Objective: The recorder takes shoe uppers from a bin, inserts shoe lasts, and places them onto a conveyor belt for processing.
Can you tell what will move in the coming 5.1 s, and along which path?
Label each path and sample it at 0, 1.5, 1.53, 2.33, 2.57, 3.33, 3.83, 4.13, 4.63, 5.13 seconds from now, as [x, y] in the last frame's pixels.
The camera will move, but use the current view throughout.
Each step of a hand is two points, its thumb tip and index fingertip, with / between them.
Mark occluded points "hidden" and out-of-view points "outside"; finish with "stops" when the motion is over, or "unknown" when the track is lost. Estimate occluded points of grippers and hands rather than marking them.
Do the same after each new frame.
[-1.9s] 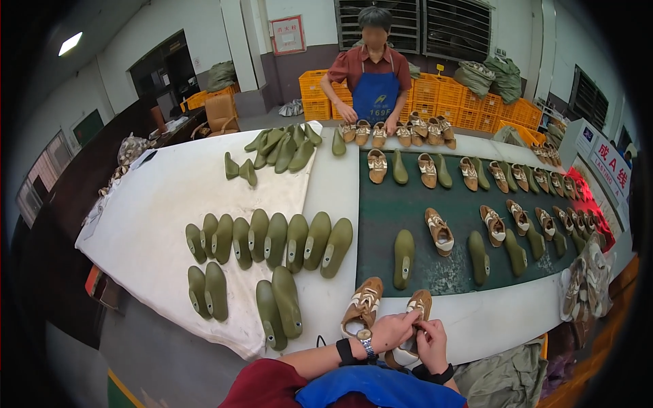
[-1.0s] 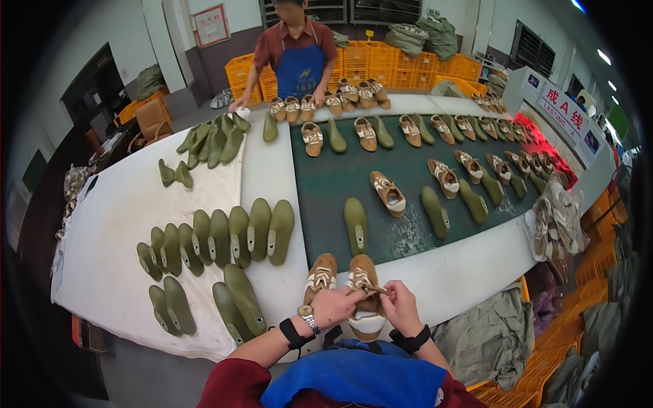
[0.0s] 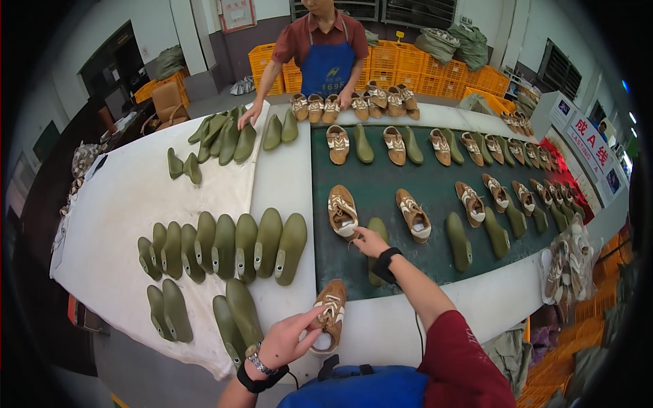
brown and white shoe upper: [329, 314] hidden hidden hidden hidden hidden hidden hidden [295, 313] [295, 313]
brown and white shoe upper: hidden hidden hidden hidden hidden hidden hidden hidden [523, 361] [385, 320]
brown and white shoe upper: hidden hidden hidden hidden hidden hidden hidden hidden [542, 390] [422, 333]
brown and white shoe upper: hidden hidden hidden hidden hidden hidden hidden hidden outside [488, 353]
left hand: [319, 335]/[322, 310] [350, 331]/[368, 319] [352, 332]/[370, 319] [408, 371]/[425, 353] [422, 376]/[439, 359] [438, 395]/[455, 385] [442, 396]/[458, 390] [420, 393]/[439, 385] [419, 388]/[443, 346] [384, 341]/[369, 301]

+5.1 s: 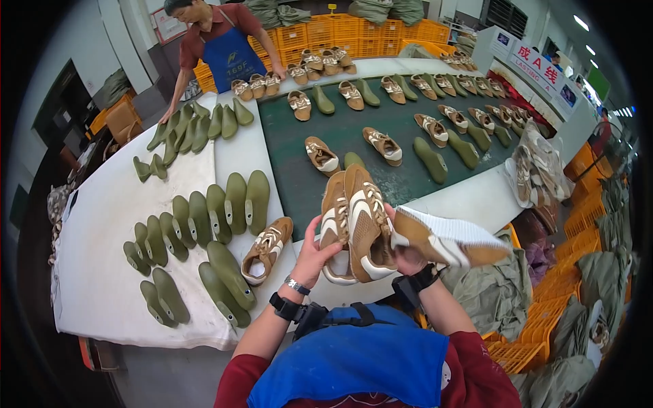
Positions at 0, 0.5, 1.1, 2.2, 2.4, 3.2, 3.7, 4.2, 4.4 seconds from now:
brown and white shoe upper: [337, 226] [305, 233] [288, 253] [288, 266] stops
brown and white shoe upper: [367, 222] [380, 216] [327, 235] stops
brown and white shoe upper: [449, 238] [443, 219] [369, 239] [359, 214] [361, 224] [357, 239] [356, 240] [358, 229] [358, 227]
left hand: [341, 246]/[320, 217] [304, 252]/[281, 229] [304, 278]/[299, 259] [356, 238]/[351, 219] [348, 238]/[348, 227] [358, 246]/[352, 226] [358, 250]/[355, 232] [351, 246]/[358, 232] [354, 245]/[364, 230]
right hand: [407, 219]/[384, 202] [406, 210]/[390, 204] [374, 243]/[372, 233] [375, 237]/[375, 225] [376, 241]/[373, 226] [375, 248]/[365, 238] [375, 252]/[362, 243] [374, 251]/[369, 245] [375, 245]/[378, 234]

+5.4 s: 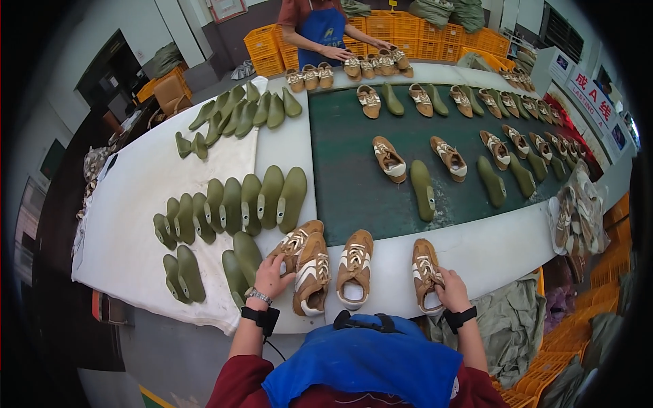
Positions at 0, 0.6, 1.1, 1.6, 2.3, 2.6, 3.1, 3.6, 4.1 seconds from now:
brown and white shoe upper: [294, 243] [282, 262] [268, 259] stops
brown and white shoe upper: [311, 273] [305, 270] [290, 272] [293, 274] [293, 274] [293, 274] [293, 274] [293, 274] [289, 259]
brown and white shoe upper: [354, 268] [336, 262] [323, 261] [328, 259] stops
brown and white shoe upper: [426, 274] [427, 274] [427, 274] [425, 276] [410, 278] stops
green shoe last: [249, 258] [249, 258] [249, 258] [249, 258] [248, 266] [230, 247] [350, 182] [359, 198] [369, 194]
left hand: [292, 275]/[284, 255] [309, 290]/[284, 269] [291, 279]/[269, 261] [265, 294]/[243, 271] [254, 277]/[236, 264] [225, 261]/[231, 250] [348, 186]/[337, 172] [363, 216]/[363, 197] [309, 288]/[294, 269]
right hand: [438, 285]/[438, 270] [345, 288]/[344, 263] [338, 278]/[340, 255] [428, 287]/[431, 268] [422, 297]/[424, 281] [422, 295]/[422, 281] [423, 297]/[424, 283] stops

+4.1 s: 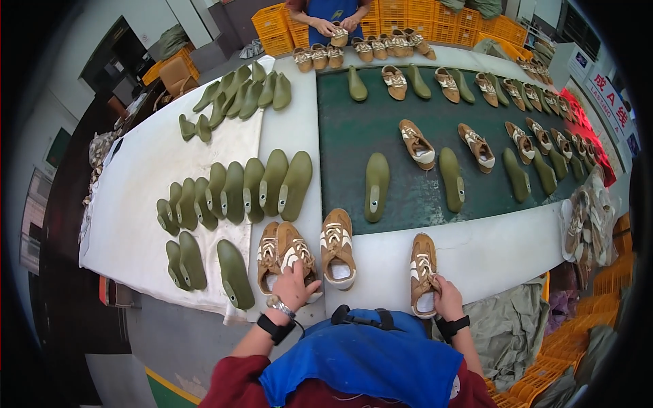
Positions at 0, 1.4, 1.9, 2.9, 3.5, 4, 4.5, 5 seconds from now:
brown and white shoe upper: [268, 256] [268, 256] [268, 256] [264, 239] [265, 254] [270, 248] hidden hidden
brown and white shoe upper: [296, 256] [323, 201] [268, 111] [255, 136] [255, 136] hidden hidden hidden
brown and white shoe upper: [338, 248] [347, 204] [287, 104] [272, 109] [272, 109] hidden hidden hidden
brown and white shoe upper: [423, 274] [418, 275] [418, 275] [349, 158] [372, 149] stops
green shoe last: [377, 187] [377, 187] [377, 187] [377, 187] [389, 181] [409, 186] stops
left hand: [316, 283]/[301, 262] [324, 219]/[325, 214] [272, 122]/[269, 124] [289, 272]/[284, 257] [274, 274]/[247, 254] [284, 271]/[261, 245] [398, 288]/[410, 270] [448, 347]/[464, 338]
right hand: [437, 293]/[436, 278] [434, 292]/[431, 278] [431, 293]/[428, 280] [352, 182]/[355, 174] [381, 202]/[395, 182] [397, 222]/[403, 204] outside outside

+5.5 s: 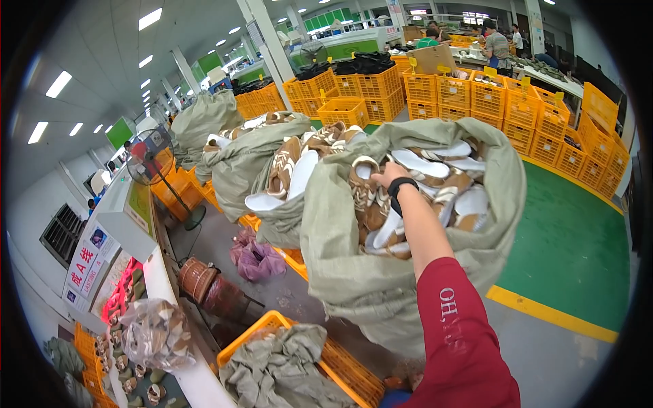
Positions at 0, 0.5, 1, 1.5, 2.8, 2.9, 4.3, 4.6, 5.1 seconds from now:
brown and white shoe upper: [364, 184] [370, 193] [370, 152] outside outside outside hidden hidden hidden
brown and white shoe upper: hidden [392, 196] [409, 116] outside outside outside outside outside hidden
right hand: [374, 178]/[388, 170] [378, 186]/[385, 181] [385, 145]/[390, 136] outside outside outside outside outside unknown

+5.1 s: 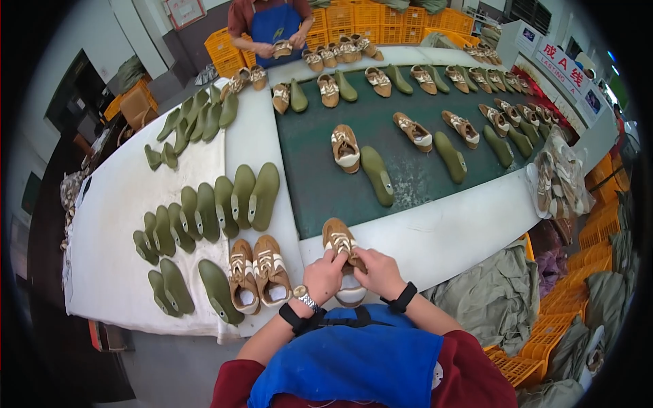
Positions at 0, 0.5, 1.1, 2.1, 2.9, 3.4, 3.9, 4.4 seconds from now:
brown and white shoe upper: [343, 259] [339, 255] [341, 249] [350, 255] [398, 236] [397, 234] [345, 181] [299, 156]
green shoe last: [264, 196] [264, 196] [264, 196] [264, 196] [269, 193] [337, 188] [321, 164] [321, 164]
left hand: [338, 268]/[344, 257] [331, 276]/[341, 274] [343, 256]/[345, 248] [337, 252]/[335, 245] [272, 208]/[267, 189] [344, 204]/[338, 189] [327, 232]/[325, 209] [274, 299]/[269, 284]
right hand: [357, 266]/[357, 248] [365, 260]/[365, 253] [355, 253]/[357, 236] [358, 262]/[352, 252] [388, 277]/[393, 271] [383, 277]/[388, 271] [355, 228]/[355, 217] [315, 177]/[308, 164]

